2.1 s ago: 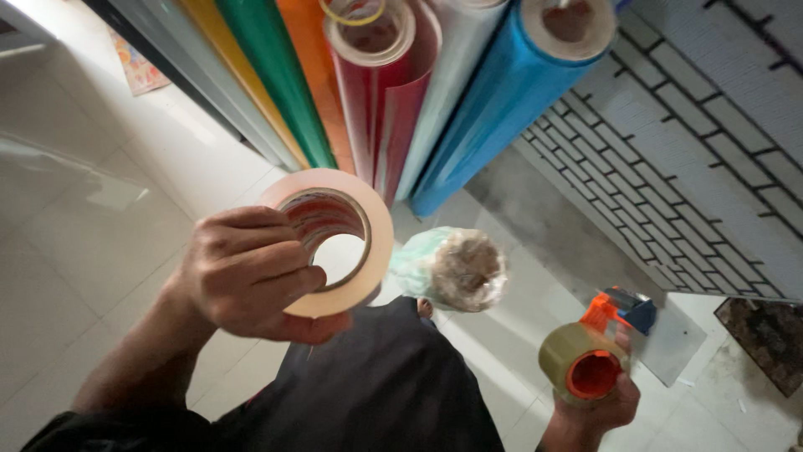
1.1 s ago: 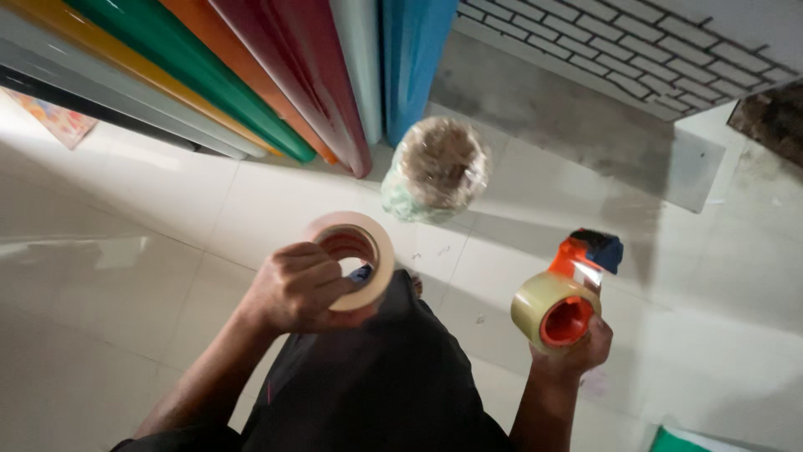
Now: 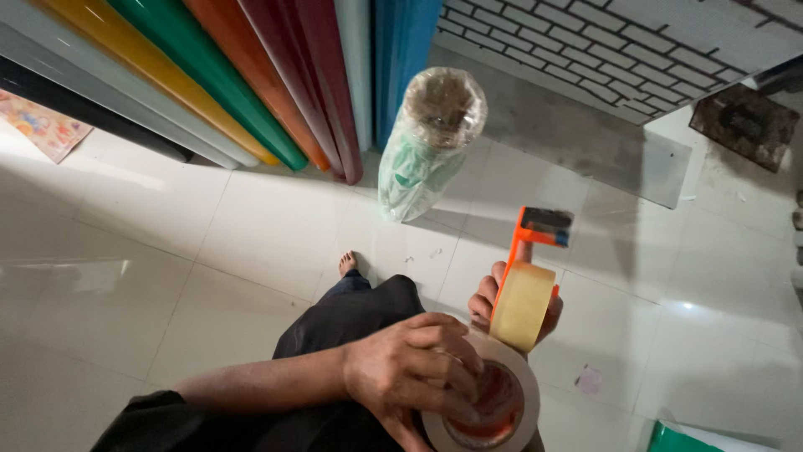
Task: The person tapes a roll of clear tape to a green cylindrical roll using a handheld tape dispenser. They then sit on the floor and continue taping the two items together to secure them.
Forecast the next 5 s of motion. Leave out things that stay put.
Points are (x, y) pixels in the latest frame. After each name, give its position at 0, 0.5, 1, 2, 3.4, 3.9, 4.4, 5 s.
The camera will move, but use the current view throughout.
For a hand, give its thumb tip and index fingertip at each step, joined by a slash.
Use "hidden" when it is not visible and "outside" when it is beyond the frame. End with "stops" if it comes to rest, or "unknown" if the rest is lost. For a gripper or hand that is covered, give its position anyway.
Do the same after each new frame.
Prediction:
wide clear tape roll with red stripes: (487, 399) (435, 370) (442, 354) (201, 287) (135, 273) (148, 267) (156, 267) (157, 263)
orange handheld tape dispenser: (526, 282) (499, 279) (509, 294) (216, 54) (93, 235) (122, 217) (193, 208) (250, 195)
long green roll wrapped in plastic: (427, 146) (427, 146) (427, 146) (193, 169) (126, 226) (137, 230) (137, 230) (150, 226)
left hand: outside/(463, 419) (425, 202)/(383, 79) (413, 397)/(415, 381) (196, 232)/(133, 165) (122, 263)/(99, 260) (139, 259)/(136, 257) (149, 272)/(140, 263) (133, 234)/(129, 228)
right hand: (555, 291)/(511, 257) (536, 287)/(496, 244) (547, 311)/(522, 244) (258, 56)/(208, 42) (87, 218)/(89, 228) (115, 209)/(118, 208) (189, 206)/(195, 197) (244, 187)/(250, 183)

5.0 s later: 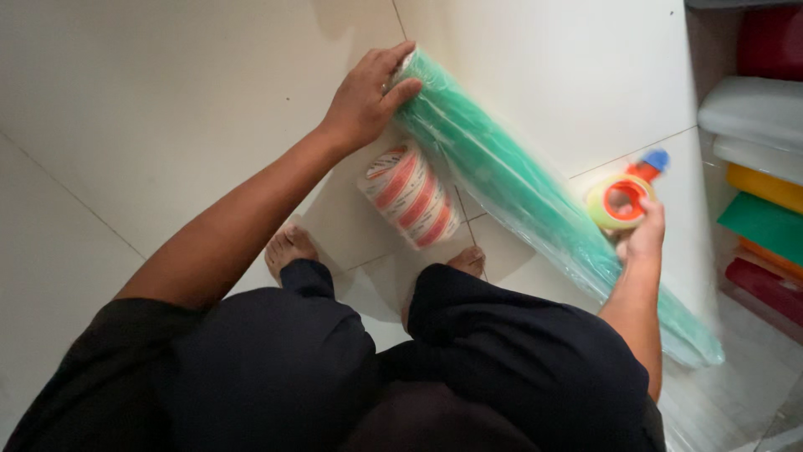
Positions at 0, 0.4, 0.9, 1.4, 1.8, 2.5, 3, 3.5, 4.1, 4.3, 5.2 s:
wide clear tape roll with red stripes: (409, 195) (409, 195) (409, 195) (401, 193) (431, 193) (427, 201) (448, 225) (448, 225) (457, 215) (463, 196) (459, 168)
orange handheld tape dispenser: (626, 196) (615, 233) (604, 264) (598, 197) (579, 199) (611, 189) (666, 273) (540, 428) outside outside outside
long green roll wrapped in plastic: (552, 211) (533, 215) (569, 278) stops
left hand: (418, 86)/(410, 44) (437, 55)/(439, 16) (404, 82)/(395, 6) (380, 207)/(355, 154) (407, 199)/(393, 162) (394, 201)/(379, 133) (58, 88)/outside (263, 106)/(209, 24) (439, 222)/(448, 172) (442, 201)/(460, 163) (438, 164)/(441, 153)
right hand: (650, 190)/(644, 169) (633, 236)/(625, 208) (632, 277)/(619, 243) (625, 208)/(605, 176) (601, 207)/(578, 174) (640, 200)/(618, 158) (709, 279)/(668, 270) outside/(557, 435) outside outside outside

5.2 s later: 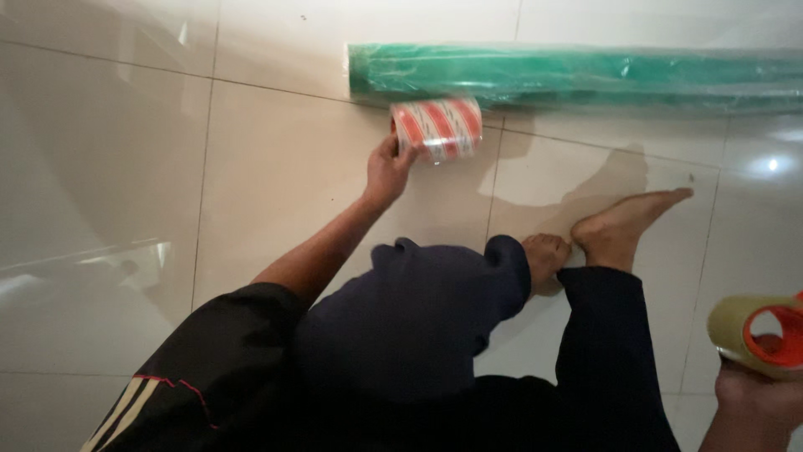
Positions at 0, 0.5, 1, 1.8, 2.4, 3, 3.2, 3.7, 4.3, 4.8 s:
orange handheld tape dispenser: (763, 334) (766, 329) (763, 328) outside (498, 230) (484, 163) (499, 113) (455, 172) (445, 176) (445, 173)
left hand: (421, 140)/(417, 136) (424, 120)/(424, 118) (425, 116)/(404, 108) (177, 381)/(130, 366) (256, 224)/(280, 209) (484, 112)/(470, 127) (495, 60)/(489, 69) outside/(455, 8) (423, 63)/(415, 62) (436, 64)/(436, 57)
right hand: outside/(786, 313) outside/(796, 310) (802, 348)/(789, 308) outside (504, 274)/(540, 195) (469, 189)/(516, 144) (480, 140)/(532, 97) (432, 194)/(472, 165) (425, 192)/(463, 169) (423, 190)/(462, 169)

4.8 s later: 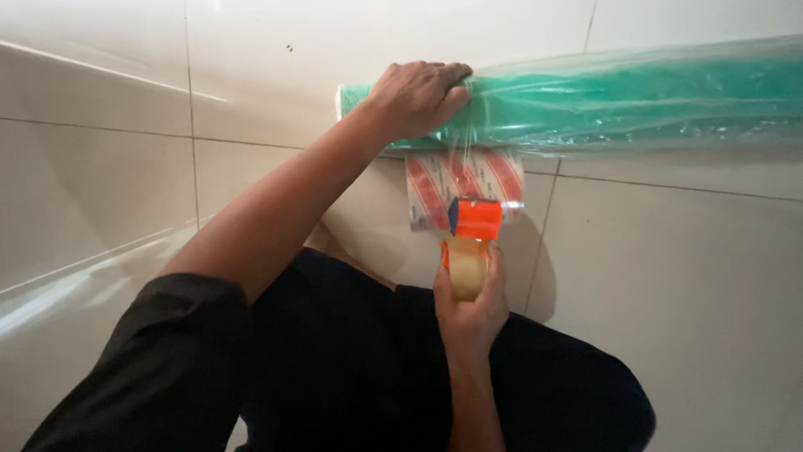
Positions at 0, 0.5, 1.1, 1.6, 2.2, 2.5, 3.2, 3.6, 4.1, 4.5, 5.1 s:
orange handheld tape dispenser: (469, 249) (472, 233) (481, 248) (477, 210) (485, 228) (485, 248) (473, 255) (464, 261) (461, 256) (467, 268) (479, 292)
long green roll wrapped in plastic: (609, 103) (609, 103) (667, 113) (659, 110) stops
left hand: (462, 91)/(464, 72) (371, 89)/(307, 87) (395, 118)/(331, 91) (448, 183)/(434, 172) (454, 179)/(434, 163) (457, 197)/(441, 178) (448, 178)/(441, 162) (432, 165)/(435, 166) (436, 166)/(433, 155) (437, 161)/(434, 156) (437, 153)/(431, 153)
right hand: (441, 269)/(493, 244) (445, 258)/(494, 230) (444, 247)/(520, 211) (445, 223)/(499, 161) (456, 244)/(505, 192) (457, 263)/(504, 214) (452, 270)/(488, 225) (444, 273)/(480, 228) (436, 272)/(473, 226) (445, 287)/(483, 241) (462, 317)/(494, 274)

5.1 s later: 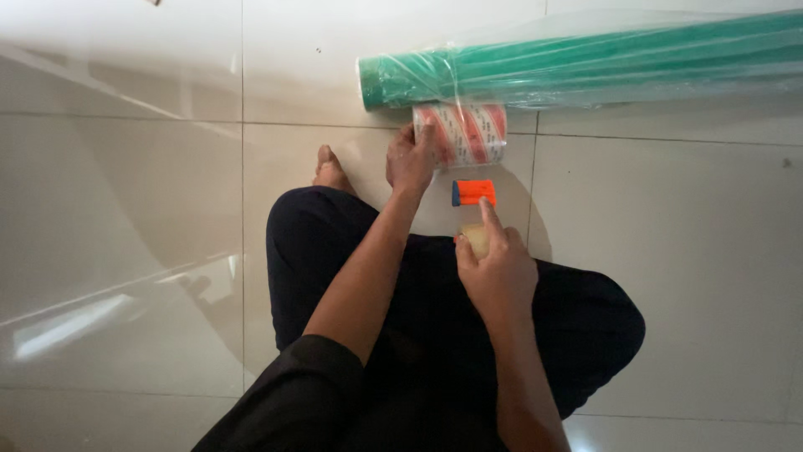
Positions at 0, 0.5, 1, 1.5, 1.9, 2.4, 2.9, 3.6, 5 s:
wide clear tape roll with red stripes: (459, 134) (460, 138) (463, 123) (465, 120) (483, 108) (480, 61) (484, 69) (493, 72) (457, 62)
orange handheld tape dispenser: (474, 217) (466, 207) (466, 188) (471, 186) (496, 173) (487, 53) (498, 67) (502, 150) (499, 170)
long green roll wrapped in plastic: (596, 63) (596, 63) (596, 63) (638, 49) (652, 48) (629, 45) (611, 41) (615, 58) (590, 66)
left hand: (433, 119)/(428, 127) (427, 131)/(433, 133) (443, 123)/(431, 122) (408, 79)/(358, 61) (392, 85)/(375, 114) (465, 134)/(452, 59) (473, 114)/(453, 44) (475, 120)/(436, 57) (393, 121)/(398, 143)
right hand: (461, 240)/(485, 200) (455, 224)/(474, 191) (449, 206)/(473, 165) (449, 194)/(476, 147) (470, 182)/(509, 134) (476, 80)/(498, 18) (487, 98)/(508, 33) (487, 177)/(516, 136) (487, 187)/(504, 140)

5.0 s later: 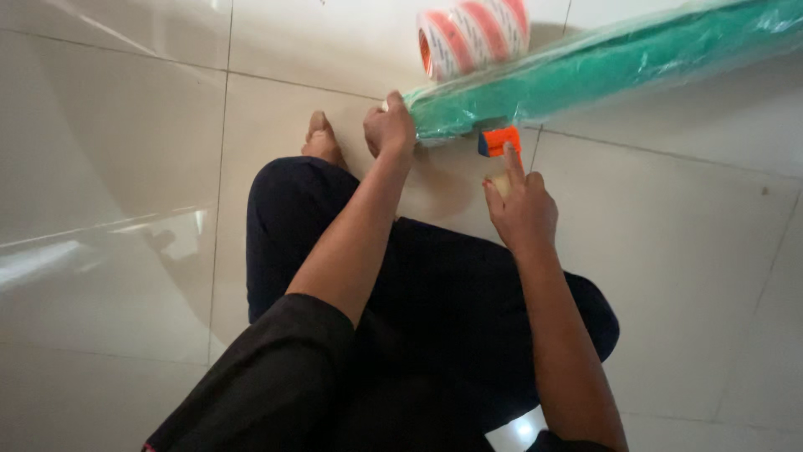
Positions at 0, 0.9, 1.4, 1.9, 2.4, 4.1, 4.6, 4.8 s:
wide clear tape roll with red stripes: (473, 38) (470, 31) (456, 65) (442, 99) (427, 64) (436, 69) (431, 61) (432, 53)
orange handheld tape dispenser: (499, 161) (511, 111) (501, 16) (472, 46) outside (444, 129) (437, 110) (442, 101)
long green roll wrapped in plastic: (609, 65) (596, 54) outside (607, 11) outside outside outside outside
left hand: (395, 91)/(397, 116) (428, 122)/(421, 59) (434, 54)/outside (406, 67)/(396, 11) (397, 10)/outside (419, 30)/outside (408, 112)/(400, 89) (419, 94)/(411, 75)
right hand: (485, 176)/(510, 130) (501, 143)/(527, 86) outside (463, 14)/(477, 8) outside (433, 149)/(454, 111) (423, 132)/(445, 86) (423, 122)/(449, 70)

